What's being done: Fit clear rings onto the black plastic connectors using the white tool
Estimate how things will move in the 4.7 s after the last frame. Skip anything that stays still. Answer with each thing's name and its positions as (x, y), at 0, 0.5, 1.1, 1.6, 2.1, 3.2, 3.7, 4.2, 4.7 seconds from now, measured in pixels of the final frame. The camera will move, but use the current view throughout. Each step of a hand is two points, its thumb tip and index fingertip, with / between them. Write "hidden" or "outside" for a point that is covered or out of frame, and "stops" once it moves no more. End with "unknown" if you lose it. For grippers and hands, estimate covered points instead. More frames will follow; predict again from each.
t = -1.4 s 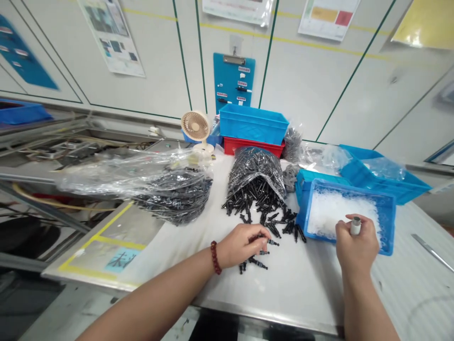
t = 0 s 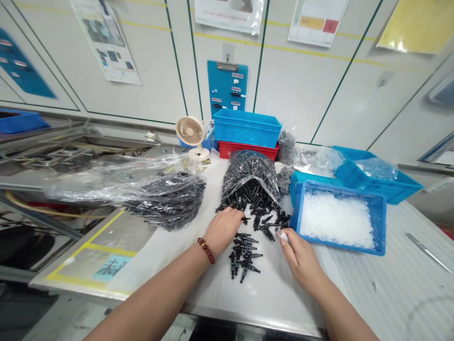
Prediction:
white pen-shaped tool: (284, 237) (278, 243) (276, 246) (269, 252) (269, 252) (271, 251) (270, 253) (272, 249) (273, 239)
black plastic connector: (243, 219) (258, 235) (258, 239) (256, 248) (256, 246) (255, 245) (256, 246) (257, 245) hidden
left hand: (241, 222)/(242, 222) (255, 235)/(258, 236) (254, 240)/(255, 245) (258, 251)/(258, 252) (259, 251)/(261, 250) (259, 247)/(261, 250) (259, 247)/(262, 251) (258, 248)/(261, 249) (235, 218)/(244, 215)
right hand: (282, 240)/(277, 239) (277, 245)/(279, 254) (277, 247)/(280, 257) (270, 254)/(272, 260) (268, 252)/(272, 260) (271, 252)/(273, 260) (267, 251)/(275, 261) (269, 249)/(277, 258) (276, 241)/(270, 237)

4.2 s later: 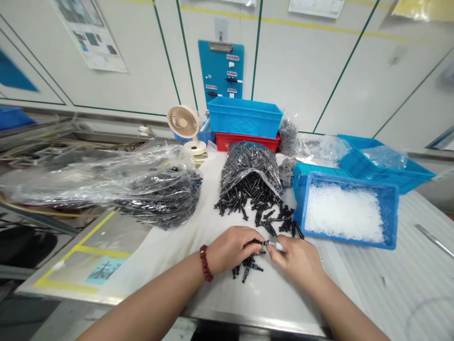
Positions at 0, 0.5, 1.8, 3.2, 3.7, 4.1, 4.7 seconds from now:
white pen-shaped tool: (276, 245) (277, 235) (271, 246) (276, 248) (281, 241) (275, 237) (277, 235)
black plastic connector: hidden (239, 211) (257, 241) (259, 242) (247, 242) hidden hidden
black plastic connector: hidden hidden hidden hidden hidden (227, 208) (254, 226)
left hand: (261, 245)/(264, 246) (236, 214)/(244, 210) (261, 244)/(263, 245) (262, 245)/(268, 247) (259, 242)/(257, 250) (226, 212)/(224, 205) (247, 223)/(255, 223)
right hand: (272, 246)/(281, 254) (279, 237)/(273, 232) (275, 249)/(276, 257) (269, 248)/(280, 258) (276, 240)/(282, 249) (275, 239)/(271, 237) (280, 239)/(281, 250)

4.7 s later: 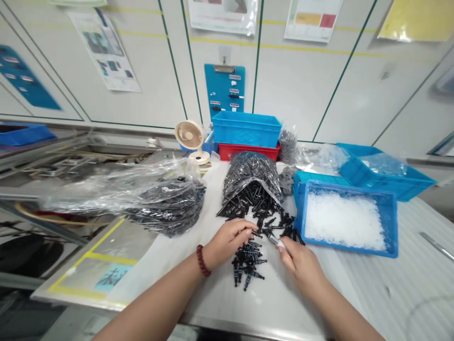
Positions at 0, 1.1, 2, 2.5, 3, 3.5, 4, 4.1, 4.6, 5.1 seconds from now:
white pen-shaped tool: (277, 242) (271, 256) (271, 250) (274, 253) (275, 256) (275, 258) (276, 258) (276, 254) (267, 247) (270, 248)
black plastic connector: (255, 233) (255, 250) (255, 243) (256, 245) (256, 248) (258, 250) (258, 252) (258, 249) (252, 237) (247, 236)
left hand: (248, 230)/(256, 231) (258, 253)/(261, 254) (259, 245)/(263, 247) (260, 248)/(264, 250) (261, 249)/(264, 252) (262, 253)/(267, 255) (261, 255)/(266, 256) (261, 254)/(264, 253) (252, 243)/(256, 235) (257, 241)/(254, 242)
right hand: (281, 246)/(282, 257) (276, 259)/(276, 266) (276, 254)/(275, 262) (274, 255)/(278, 265) (274, 255)/(277, 264) (272, 257)/(278, 268) (271, 256)/(280, 268) (275, 256)/(280, 266) (274, 251)/(265, 245) (271, 251)/(276, 255)

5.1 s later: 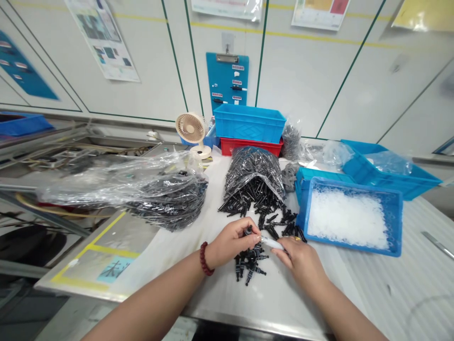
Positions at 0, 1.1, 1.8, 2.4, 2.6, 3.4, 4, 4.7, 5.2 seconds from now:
white pen-shaped tool: (272, 243) (269, 245) (269, 253) (268, 246) (270, 249) (271, 255) (272, 253) (269, 236) (270, 243)
black plastic connector: (249, 231) (246, 231) (243, 236) (243, 229) (248, 234) (253, 241) (254, 241) (246, 226) (252, 236)
left hand: (260, 236)/(256, 237) (258, 242)/(258, 240) (256, 245)/(258, 246) (258, 237)/(257, 236) (263, 244)/(259, 242) (269, 253)/(267, 250) (271, 249)/(269, 248) (257, 224)/(259, 228) (264, 235)/(267, 240)
right hand: (273, 247)/(277, 250) (271, 248)/(278, 254) (270, 254)/(277, 261) (272, 249)/(276, 254) (270, 252)/(277, 259) (269, 256)/(274, 262) (270, 253)/(275, 259) (275, 243)/(278, 250) (274, 247)/(276, 253)

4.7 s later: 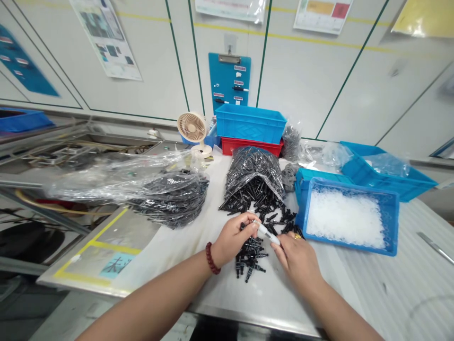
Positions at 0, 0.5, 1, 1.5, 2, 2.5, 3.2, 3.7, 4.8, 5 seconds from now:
white pen-shaped tool: (269, 235) (270, 242) (275, 236) (279, 233) (284, 234) (287, 234) (283, 234) (285, 240) (275, 247) (274, 248)
black plastic connector: (246, 225) (253, 235) (247, 228) (243, 227) hidden hidden hidden hidden hidden hidden
black plastic connector: hidden hidden hidden hidden hidden hidden (234, 213) (232, 208) (262, 242) (259, 245)
left hand: (258, 223)/(260, 227) (264, 234)/(267, 239) (260, 229)/(263, 219) (251, 222)/(254, 227) (243, 219)/(251, 213) (239, 216)/(243, 206) (232, 215)/(234, 214) (233, 208)/(235, 208) (261, 244)/(262, 247) (264, 248)/(264, 250)
right hand: (275, 242)/(278, 249) (273, 245)/(275, 252) (277, 243)/(270, 237) (283, 241)/(276, 230) (287, 237)/(281, 228) (288, 238)/(281, 227) (283, 239)/(278, 229) (282, 240)/(282, 247) (276, 248)/(278, 254) (274, 250)/(276, 255)

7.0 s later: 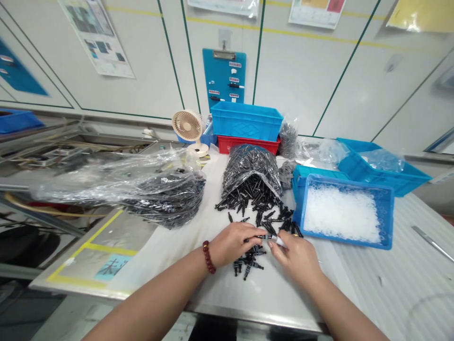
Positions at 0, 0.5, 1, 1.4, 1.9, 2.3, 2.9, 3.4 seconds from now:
white pen-shaped tool: (277, 241) (280, 243) (284, 244) (284, 243) (301, 236) (355, 222) (361, 225) (320, 255)
black plastic connector: (260, 237) (261, 238) (261, 252) (264, 259) (259, 254) (252, 237) (248, 228) (246, 219)
left hand: (263, 240)/(269, 235) (263, 236)/(268, 231) (265, 241)/(272, 237) (267, 248)/(273, 240) (266, 243)/(273, 237) (260, 231)/(266, 228) (255, 224)/(259, 222) (250, 219)/(254, 218)
right hand: (271, 241)/(278, 247) (276, 239)/(270, 232) (280, 239)/(274, 237) (280, 241)/(275, 243) (294, 233)/(291, 238) (340, 218)/(338, 220) (348, 218)/(345, 213) (325, 258)/(317, 255)

